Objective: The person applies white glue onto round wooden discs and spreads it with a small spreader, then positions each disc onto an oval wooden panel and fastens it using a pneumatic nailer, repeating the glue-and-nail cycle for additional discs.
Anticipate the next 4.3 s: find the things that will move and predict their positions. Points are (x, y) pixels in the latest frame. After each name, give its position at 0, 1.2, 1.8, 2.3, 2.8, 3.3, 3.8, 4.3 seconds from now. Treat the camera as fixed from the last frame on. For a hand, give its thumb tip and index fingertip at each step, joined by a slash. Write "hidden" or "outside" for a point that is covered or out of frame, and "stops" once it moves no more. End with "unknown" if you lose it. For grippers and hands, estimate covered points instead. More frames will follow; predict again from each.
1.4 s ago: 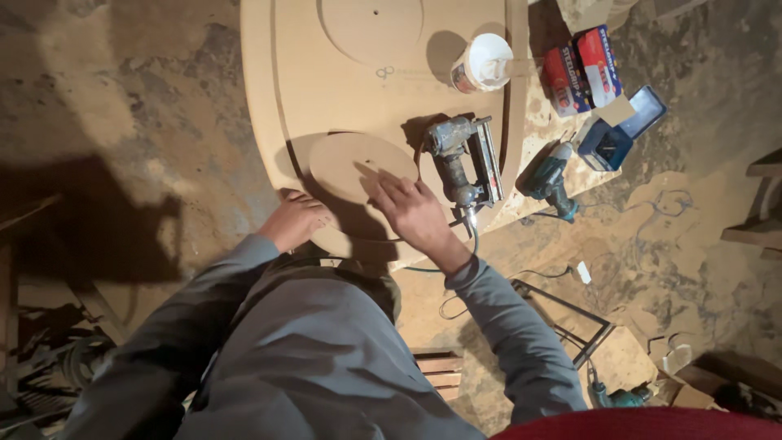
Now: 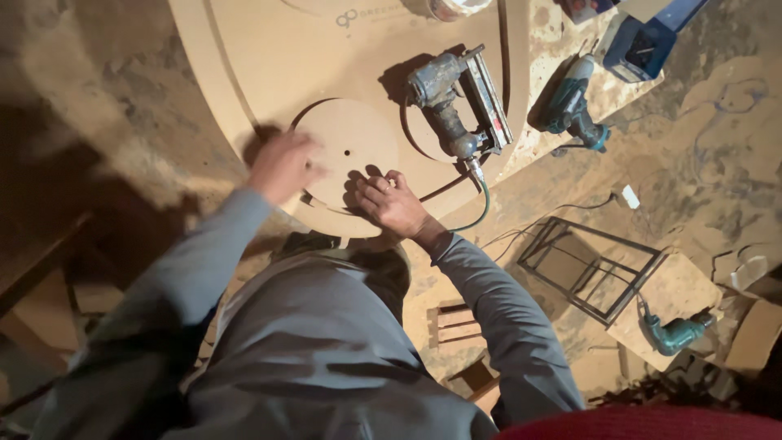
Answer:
pneumatic nailer: (455, 108) (455, 108) (452, 94) (510, 109) (570, 276) (498, 249) (418, 174) (419, 144)
left hand: (328, 176)/(321, 150) (338, 151)/(338, 99) (325, 135)/(317, 95) (338, 119)/(324, 86) (342, 139)/(339, 98) (345, 137)/(340, 91) (346, 129)/(343, 87) (332, 122)/(340, 83)
right hand: (373, 210)/(359, 192) (450, 209)/(453, 210) (449, 143)/(474, 110) (498, 145)/(529, 111) (558, 274)/(559, 259) (478, 260)/(483, 254) (412, 186)/(416, 179) (406, 154)/(410, 142)

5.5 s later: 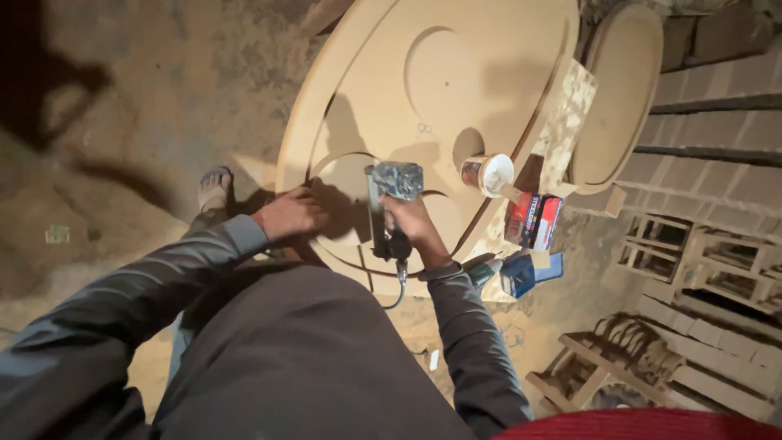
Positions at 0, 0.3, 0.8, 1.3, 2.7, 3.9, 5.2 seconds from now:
pneumatic nailer: (392, 202) (375, 196) (350, 213) (348, 243) (402, 251) (388, 195) (378, 247)
left hand: (311, 225)/(318, 220) (272, 239)/(275, 222) (162, 299)/(154, 297) (165, 271)/(161, 258) (204, 233)/(189, 212) (170, 234)/(154, 224) (166, 213)/(153, 208)
right hand: (379, 197)/(380, 198) (364, 197)/(368, 200) (339, 225)/(338, 214) (339, 256)/(339, 236) (389, 245)/(393, 235) (375, 196)/(377, 201) (363, 250)/(367, 233)

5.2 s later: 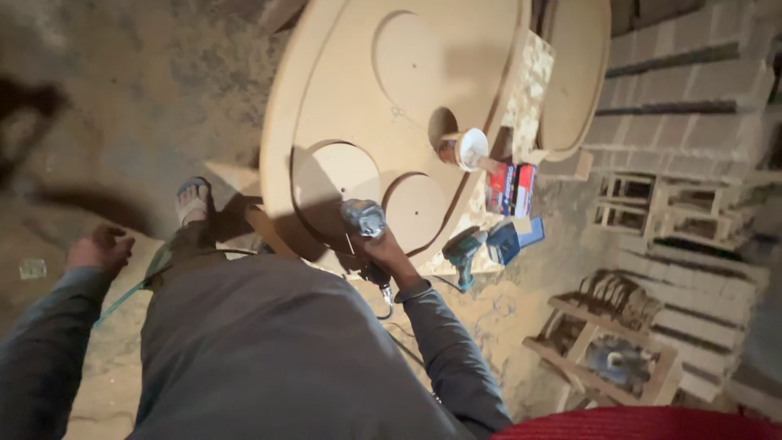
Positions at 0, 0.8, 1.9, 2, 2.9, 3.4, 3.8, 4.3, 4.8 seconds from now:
pneumatic nailer: (365, 230) (380, 200) (374, 145) (343, 162) hidden hidden hidden (362, 152) (363, 149)
left hand: (150, 222)/(136, 219) (155, 229)/(137, 224) (259, 199)/(255, 176) (271, 210)/(262, 180) (24, 169)/(3, 157) outside unknown
right hand: (351, 234)/(353, 218) (363, 201)/(365, 200) (395, 136)/(389, 135) (356, 151)/(342, 151) (329, 203)/(341, 204) unknown

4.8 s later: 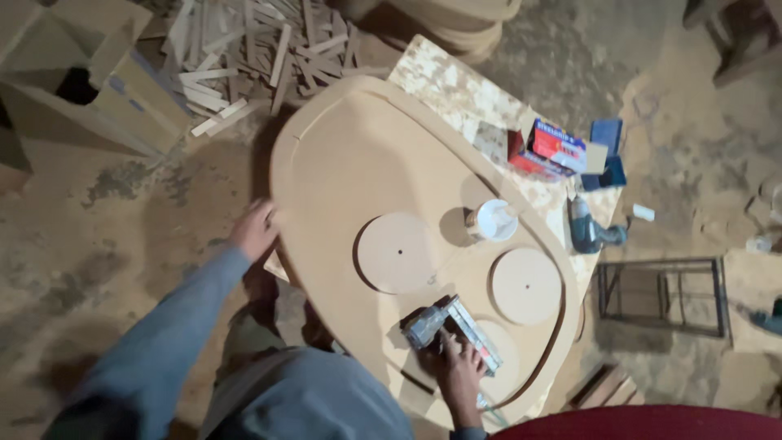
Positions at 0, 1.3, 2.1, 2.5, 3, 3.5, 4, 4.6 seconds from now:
round wooden disc: (398, 252) (395, 251) (368, 267) (394, 261) (421, 257) (400, 239) (387, 198) (337, 162)
small glue spreader: (508, 214) (508, 214) (511, 215) (500, 228) (493, 236) (445, 252) (396, 233) (382, 238)
left hand: (281, 214)/(281, 201) (396, 230)/(391, 205) (339, 246)/(345, 247) (365, 232)/(373, 237) (393, 218)/(400, 229) (355, 196)/(378, 204) (326, 174)/(351, 171) (277, 140)/(310, 135)
right hand: (433, 356)/(446, 330) (400, 258)/(423, 262) (512, 213)/(515, 207) (511, 229)/(515, 227) (512, 245)/(515, 246) (461, 296)/(454, 281) (417, 268)/(421, 268) (407, 265)/(413, 266)

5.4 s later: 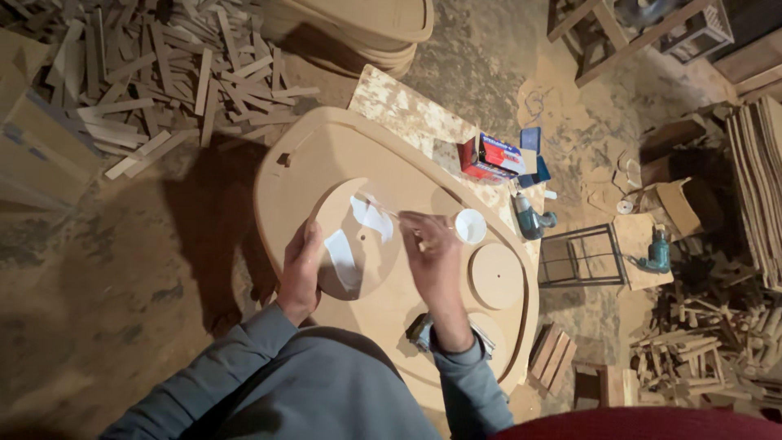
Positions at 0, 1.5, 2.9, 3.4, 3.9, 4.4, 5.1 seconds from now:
round wooden disc: (359, 238) (330, 241) (321, 234) (328, 183) (360, 197) (321, 194) (321, 209)
small glue spreader: (384, 214) (330, 243) (389, 219) (367, 261) (383, 182) (356, 259) (359, 273)
left hand: (312, 227)/(327, 215) (288, 179)/(318, 194) (251, 178)/(292, 179) (232, 159)/(275, 142) (294, 201)/(306, 174) (234, 155)/(278, 147) (236, 161)/(281, 160)
right hand: (404, 229)/(404, 223) (394, 292)/(369, 267) (431, 273)/(409, 247) (367, 310)/(364, 293) (385, 236)/(386, 210) (404, 312)/(378, 278) (424, 294)/(407, 280)

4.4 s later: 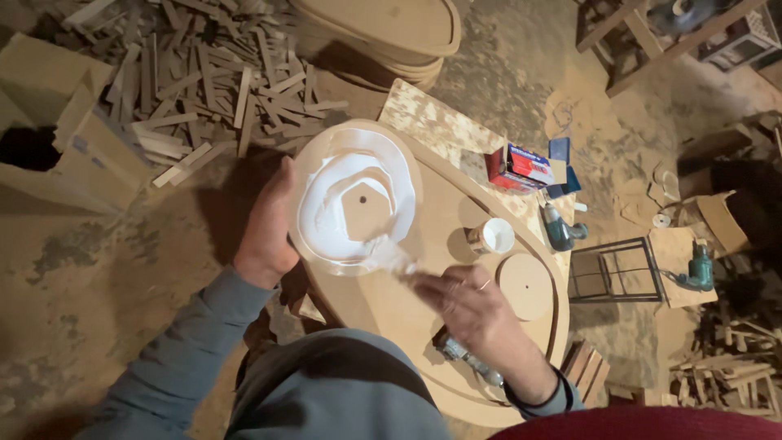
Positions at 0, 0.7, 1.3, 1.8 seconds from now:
round wooden disc: (359, 199) (358, 214) (343, 240) (408, 270)
small glue spreader: (393, 259) (393, 275) (516, 245) (494, 245)
left hand: (284, 162)/(321, 156) (284, 168)/(323, 168) (293, 218)/(310, 212) (391, 290)/(391, 266)
right hand: (438, 311)/(414, 278) (456, 298)/(439, 283) (530, 245)/(534, 244) (485, 265)/(473, 267)

